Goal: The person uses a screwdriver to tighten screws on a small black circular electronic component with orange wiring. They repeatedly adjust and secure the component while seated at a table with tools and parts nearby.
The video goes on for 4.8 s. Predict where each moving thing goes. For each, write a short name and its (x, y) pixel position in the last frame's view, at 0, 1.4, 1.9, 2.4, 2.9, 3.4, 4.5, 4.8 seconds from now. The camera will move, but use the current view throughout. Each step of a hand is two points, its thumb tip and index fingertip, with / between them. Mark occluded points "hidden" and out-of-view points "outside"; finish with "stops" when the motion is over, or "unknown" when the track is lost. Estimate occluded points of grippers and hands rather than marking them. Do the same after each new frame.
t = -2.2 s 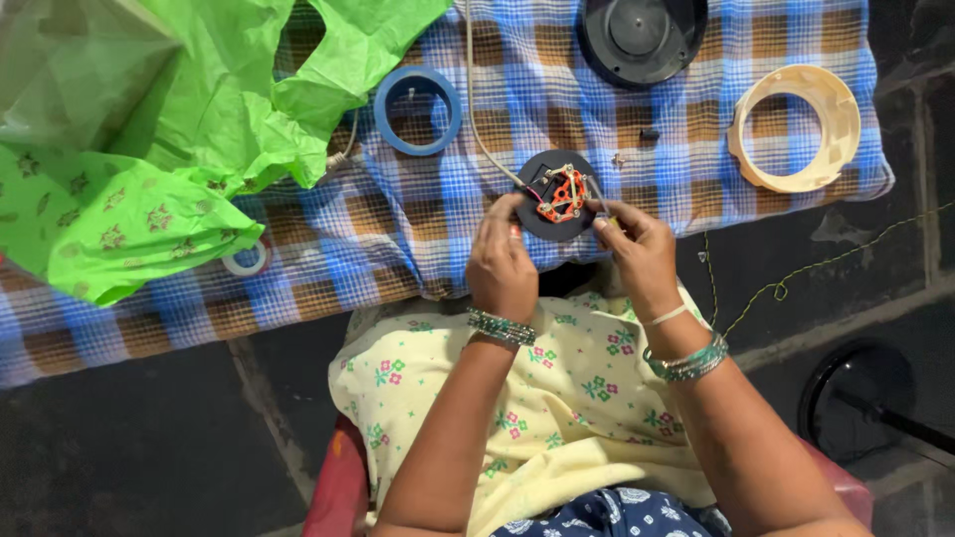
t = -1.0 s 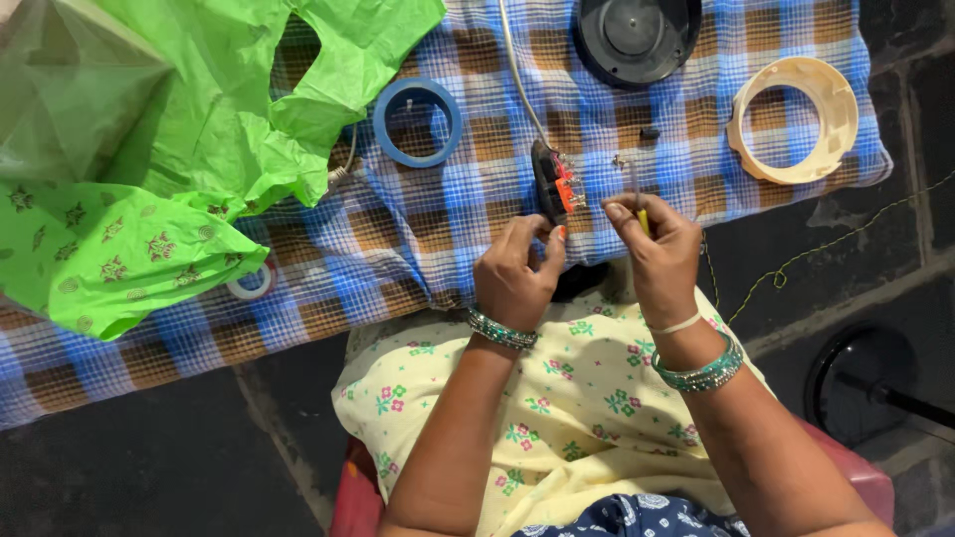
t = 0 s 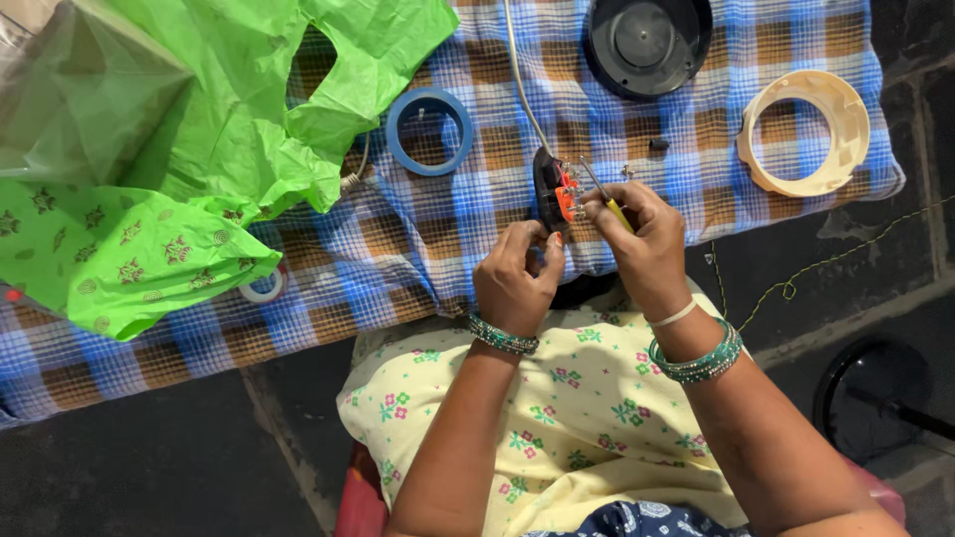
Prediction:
left hand: (555, 239)/(543, 231) (552, 237)/(540, 233) (551, 238)/(538, 232) (550, 240)/(538, 233) (548, 238)/(536, 232) (549, 237)/(535, 233) (532, 230)/(524, 231) (522, 228)/(517, 228)
right hand: (591, 206)/(587, 201) (609, 200)/(613, 195) (583, 204)/(583, 197) (576, 205)/(584, 201) (575, 208)/(581, 203) (573, 205)/(584, 199) (635, 195)/(640, 188) (651, 209)/(656, 203)

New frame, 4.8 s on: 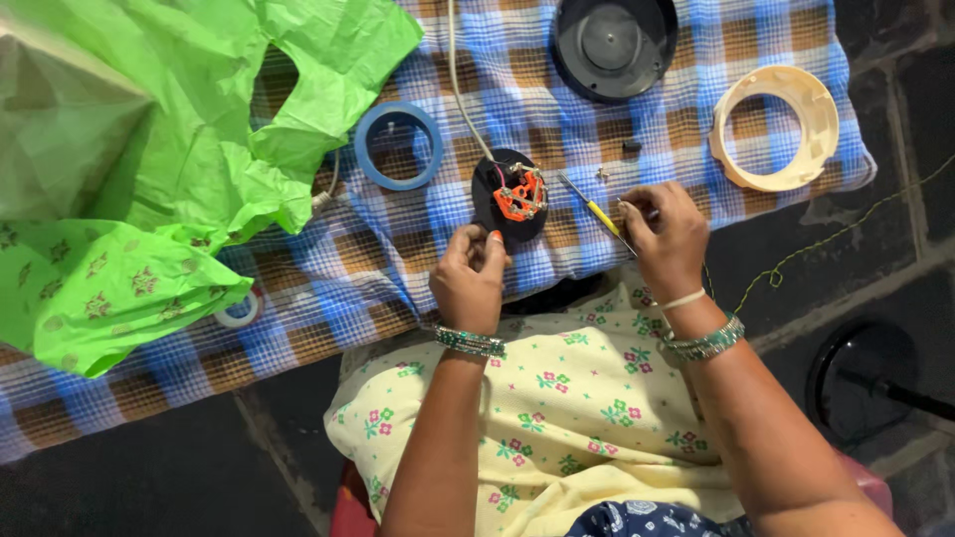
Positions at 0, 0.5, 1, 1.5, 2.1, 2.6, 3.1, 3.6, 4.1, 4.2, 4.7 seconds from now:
yellow-handled screwdriver: (601, 216) (601, 216) (601, 216) (601, 216) (601, 216) (601, 216) (601, 216) (601, 216) (608, 214) (606, 218) (558, 280)
left hand: (496, 232)/(492, 232) (496, 234)/(498, 239) (497, 237)/(497, 242) (498, 237)/(498, 242) (500, 235)/(476, 221) (502, 229)/(470, 224) (500, 228)/(468, 224) (486, 227)/(470, 224) (490, 232)/(477, 217) (500, 231)/(468, 189) (507, 235)/(487, 187)
right hand: (625, 205)/(629, 199) (595, 205)/(599, 197) (520, 221)/(529, 205) (518, 220)/(526, 209) (519, 224)/(521, 211) (519, 226)/(515, 215) (516, 227)/(512, 214) (560, 216)/(558, 200) (608, 233)/(621, 223) (611, 230)/(624, 225) (565, 305)/(562, 280)

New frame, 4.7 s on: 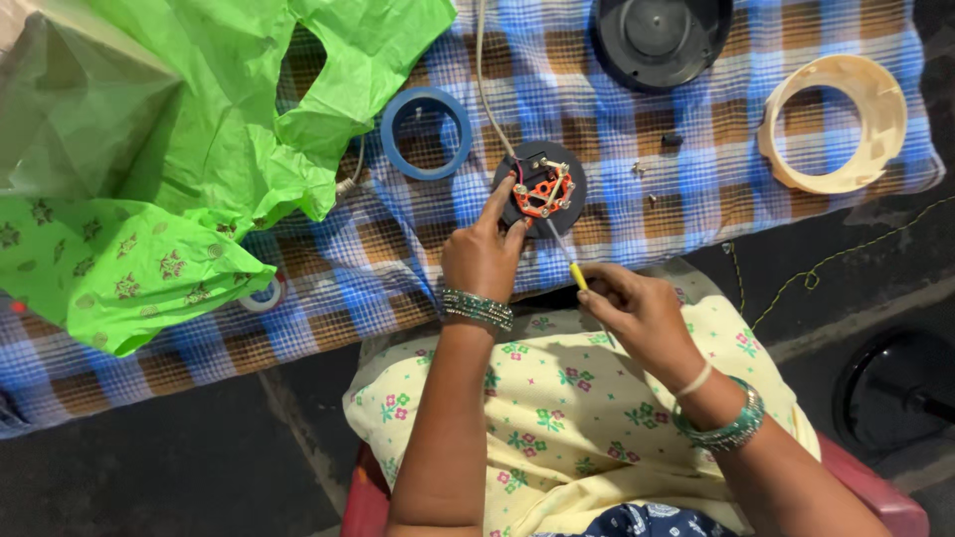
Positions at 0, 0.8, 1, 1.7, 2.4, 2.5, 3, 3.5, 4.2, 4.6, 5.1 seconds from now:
yellow-handled screwdriver: (577, 276) (550, 256) (549, 256) (543, 260) (547, 263) (548, 262) (544, 266) (546, 266) (548, 265) (552, 269) (552, 272)
small metal screw: (652, 198) (652, 198) (652, 198) (652, 198) (652, 198) (652, 198) (644, 188) (648, 193) (517, 196) hidden hidden
left hand: (527, 226)/(509, 175) (539, 235)/(501, 176) (542, 233)/(502, 176) (542, 239)/(494, 177) (540, 234)/(497, 175) (539, 233)/(496, 175) (536, 235)/(493, 177) (537, 235)/(496, 174) (543, 236)/(499, 176) stops
right hand: (584, 300)/(582, 274) (557, 278)/(556, 247) (554, 275)/(556, 247) (549, 276)/(546, 251) (630, 223)/(630, 205) (662, 206)/(662, 191) (645, 196)/(654, 182) (651, 195)/(654, 189) (527, 210)/(522, 194) (530, 220)/(519, 204) (517, 211)/(526, 204)

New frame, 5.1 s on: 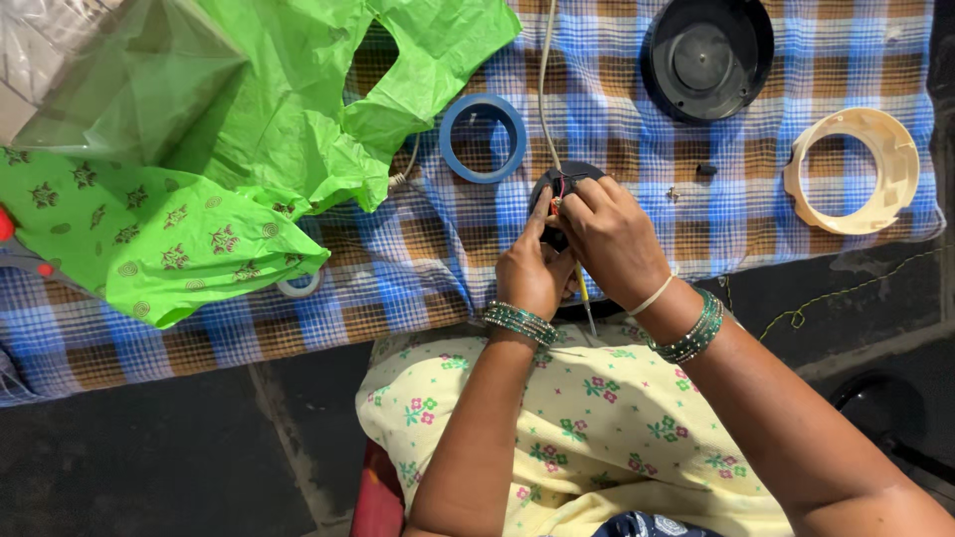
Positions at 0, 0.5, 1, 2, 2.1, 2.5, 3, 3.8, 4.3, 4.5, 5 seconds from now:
right hand: (559, 222)/(570, 216) (557, 217)/(574, 214) (597, 201)/(593, 187) (567, 219)/(571, 215) (565, 221)/(572, 217) (565, 218)/(570, 212) (567, 219)/(569, 212) (569, 221)/(568, 210) (566, 220)/(570, 211) (561, 214)/(581, 210) (561, 213)/(579, 206)

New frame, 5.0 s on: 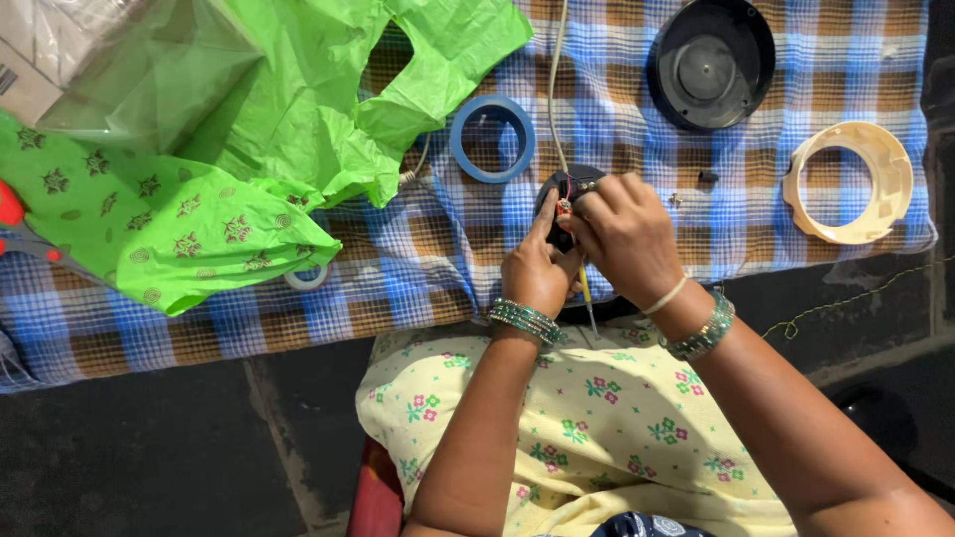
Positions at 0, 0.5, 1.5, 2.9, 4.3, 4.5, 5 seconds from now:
yellow-handled screwdriver: (585, 285) (583, 282) (584, 279) (599, 276) (636, 207) (616, 208) (607, 209)
left hand: (587, 249)/(549, 190) (586, 251)/(548, 188) (589, 251)/(553, 189) (558, 234)/(563, 239) (557, 234)/(535, 181) stops
right hand: (567, 220)/(584, 214) (575, 214)/(583, 206) (571, 220)/(575, 208) (610, 291)/(599, 269) (619, 220)/(625, 198) (600, 215)/(606, 197) (588, 215)/(598, 202)

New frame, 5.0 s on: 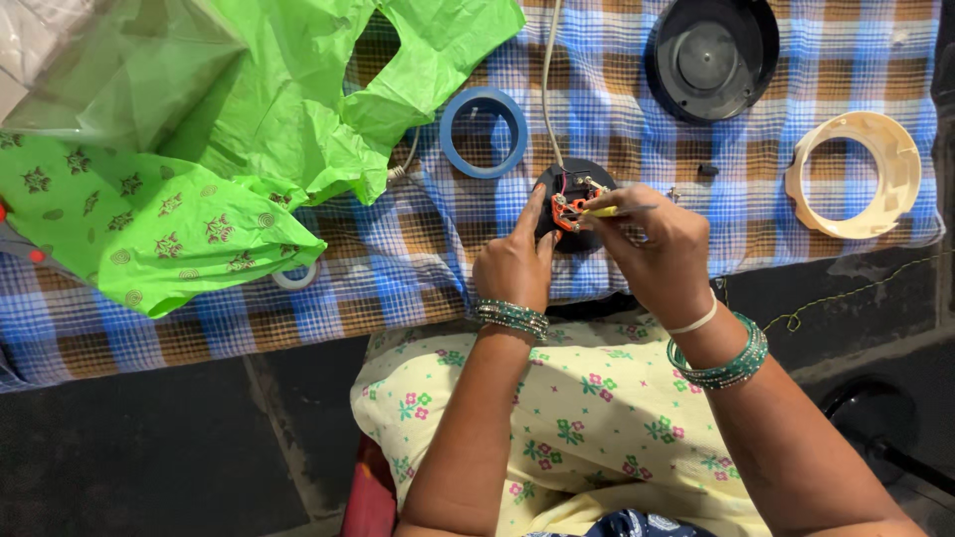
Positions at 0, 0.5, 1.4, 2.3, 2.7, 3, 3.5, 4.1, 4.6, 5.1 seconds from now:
black round component with orange wiring block: (575, 206) (575, 204) (628, 217) (628, 217) (628, 217) (628, 217) (628, 217) (628, 217) (628, 217) (623, 191)
yellow-handled screwdriver: (604, 212) (606, 213) (777, 325) (725, 478) (761, 526) outside outside outside (825, 389) (701, 225)
left hand: (555, 237)/(537, 182) (556, 235)/(539, 181) (623, 288)/(624, 289) (663, 438)/(632, 456) (707, 496)/(676, 498) (719, 529)/(692, 531) (665, 474)/(645, 489) (633, 439)/(630, 439) (574, 303)/(573, 264) (584, 228)/(575, 168)
right hand: (585, 219)/(595, 205) (581, 221)/(589, 210) (748, 325)/(731, 315) (743, 507)/(745, 485) outside/(777, 534) outside outside outside (824, 399)/(830, 383) (718, 246)/(706, 229)

